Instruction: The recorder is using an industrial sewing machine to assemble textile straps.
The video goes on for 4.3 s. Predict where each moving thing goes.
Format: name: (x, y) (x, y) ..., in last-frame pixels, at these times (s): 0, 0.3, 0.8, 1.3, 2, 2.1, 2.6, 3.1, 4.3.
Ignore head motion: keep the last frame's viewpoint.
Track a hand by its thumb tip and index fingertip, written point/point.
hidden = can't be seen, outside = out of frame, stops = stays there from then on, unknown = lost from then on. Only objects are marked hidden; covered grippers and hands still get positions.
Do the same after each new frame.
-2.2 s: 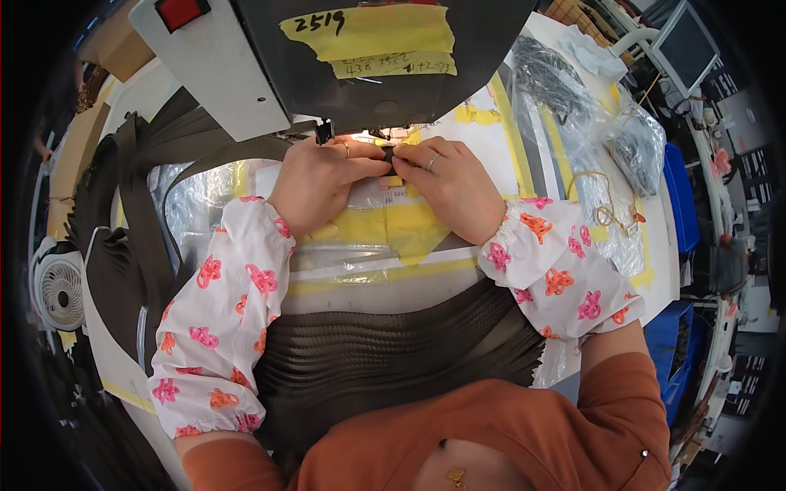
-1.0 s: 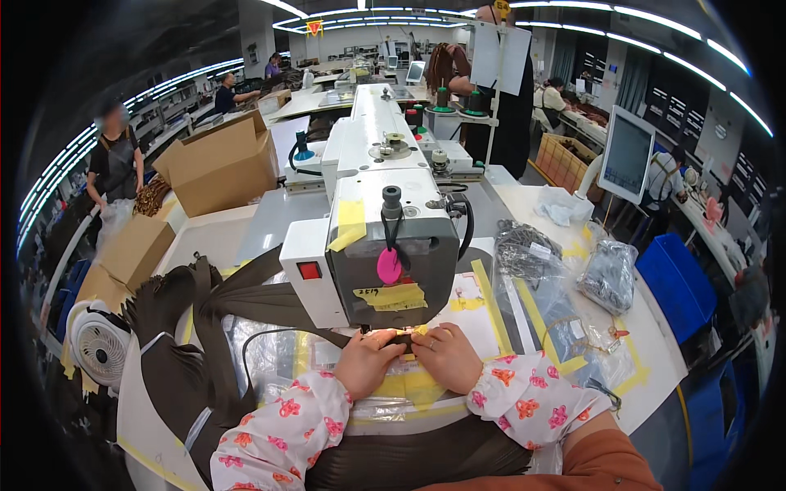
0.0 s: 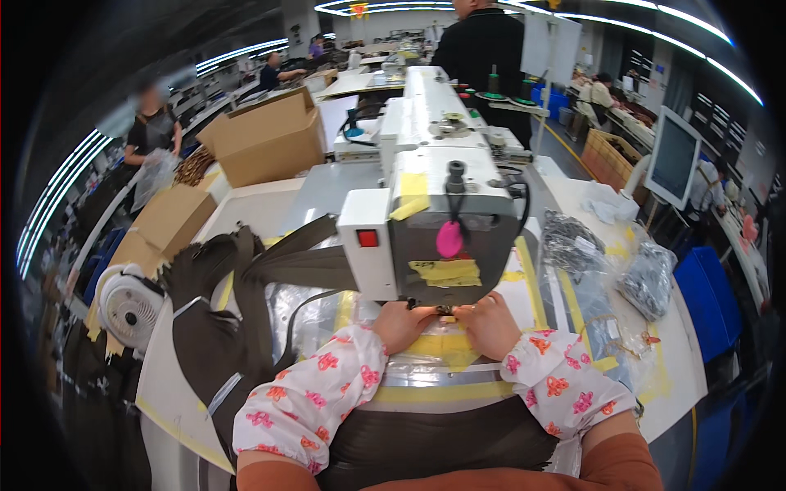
left hand: (432, 319)/(437, 310) (435, 318)/(438, 310) (430, 328)/(440, 318) (431, 339)/(438, 333) (423, 323)/(439, 317) (424, 319)/(438, 312) (429, 318)/(437, 309) (437, 337)/(443, 328) (437, 336)/(442, 327)
right hand: (468, 325)/(458, 315) (473, 326)/(462, 310) (469, 336)/(458, 320) (471, 340)/(461, 327) (470, 326)/(460, 315) (473, 327)/(463, 318) (466, 324)/(457, 313) (469, 338)/(461, 329) (468, 334)/(462, 327)

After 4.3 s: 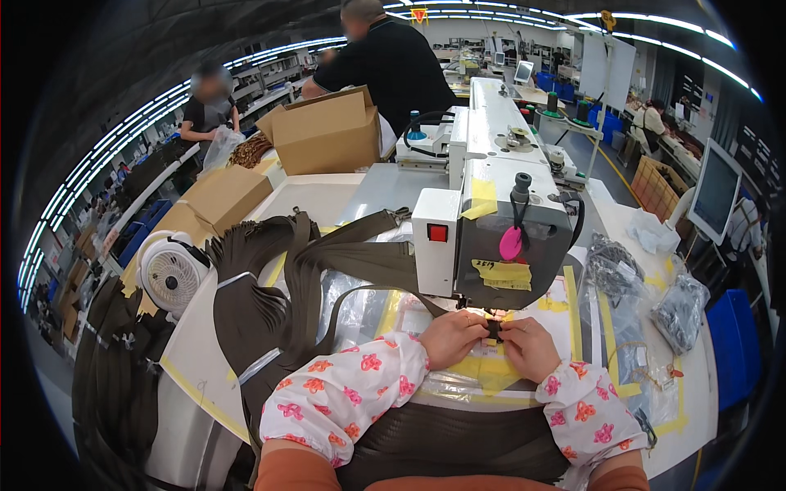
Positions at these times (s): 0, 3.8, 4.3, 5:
left hand: (478, 340)/(484, 332) (428, 290)/(422, 260) (421, 427)/(419, 415) (352, 296)/(339, 301)

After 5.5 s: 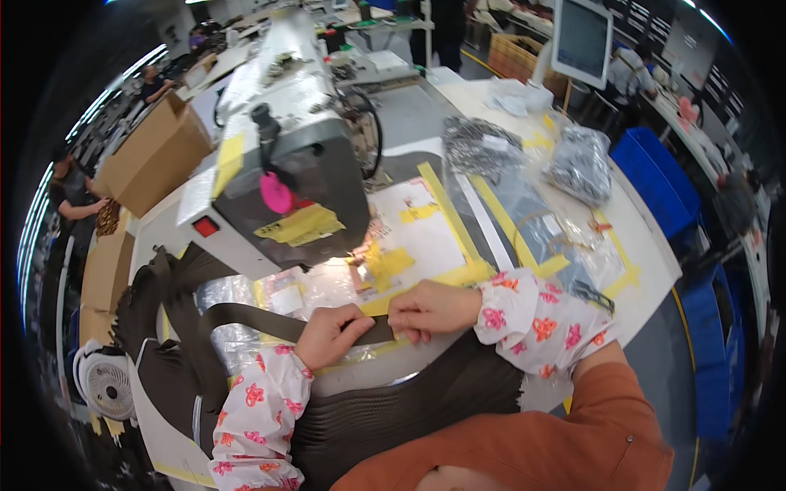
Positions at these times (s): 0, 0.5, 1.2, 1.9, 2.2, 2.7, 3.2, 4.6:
small metal strap buckle: hidden hidden (488, 211) (378, 301) (374, 302) (376, 312) hidden hidden
left hand: (371, 325)/(366, 324) (375, 321)/(366, 324) (364, 290)/(361, 299) (359, 299)/(355, 302) (351, 290)/(355, 295) (354, 289)/(355, 292) (373, 305)/(364, 289) (368, 296)/(367, 298)
right hand: (397, 319)/(405, 327) (487, 179)/(487, 171) (476, 227)/(475, 221) (378, 307)/(377, 299) (377, 312)/(376, 307) (376, 314)/(375, 308) (365, 301)/(375, 303) (377, 286)/(387, 292)

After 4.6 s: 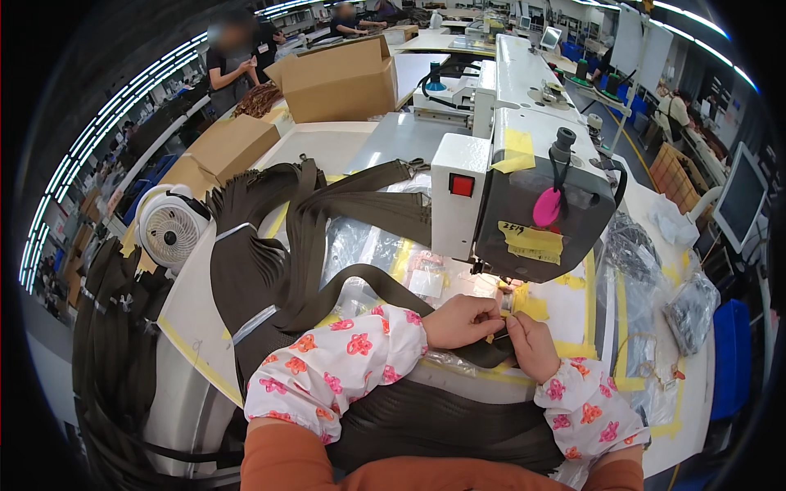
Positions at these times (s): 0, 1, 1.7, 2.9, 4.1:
dark olive webbing strap: (388, 288) (396, 292) (423, 294) (429, 287) (423, 274)
small metal strap buckle: hidden (501, 314) (532, 339) (534, 305) hidden
left hand: (500, 323)/(494, 323) (496, 321)/(490, 321) (510, 353)/(523, 346) (501, 310)/(511, 301) (487, 325)/(503, 313)
right hand: (510, 318)/(510, 328) (506, 318)/(507, 327) (526, 294)/(513, 303) (519, 315)/(524, 292) (516, 319)/(511, 303)

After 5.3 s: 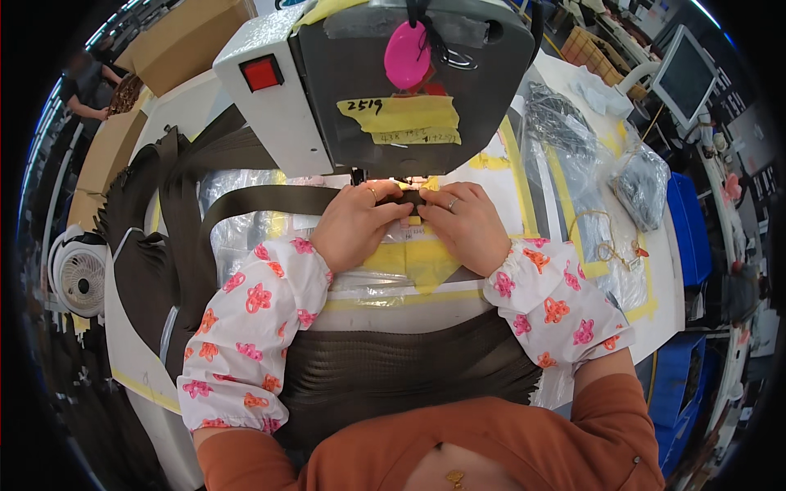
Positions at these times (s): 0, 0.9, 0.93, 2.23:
dark olive webbing strap: (280, 198) (279, 194) (279, 193) (256, 183)
left hand: (392, 219)/(408, 209) (390, 212)/(396, 202) (390, 212)/(396, 202) (380, 206)/(391, 194)

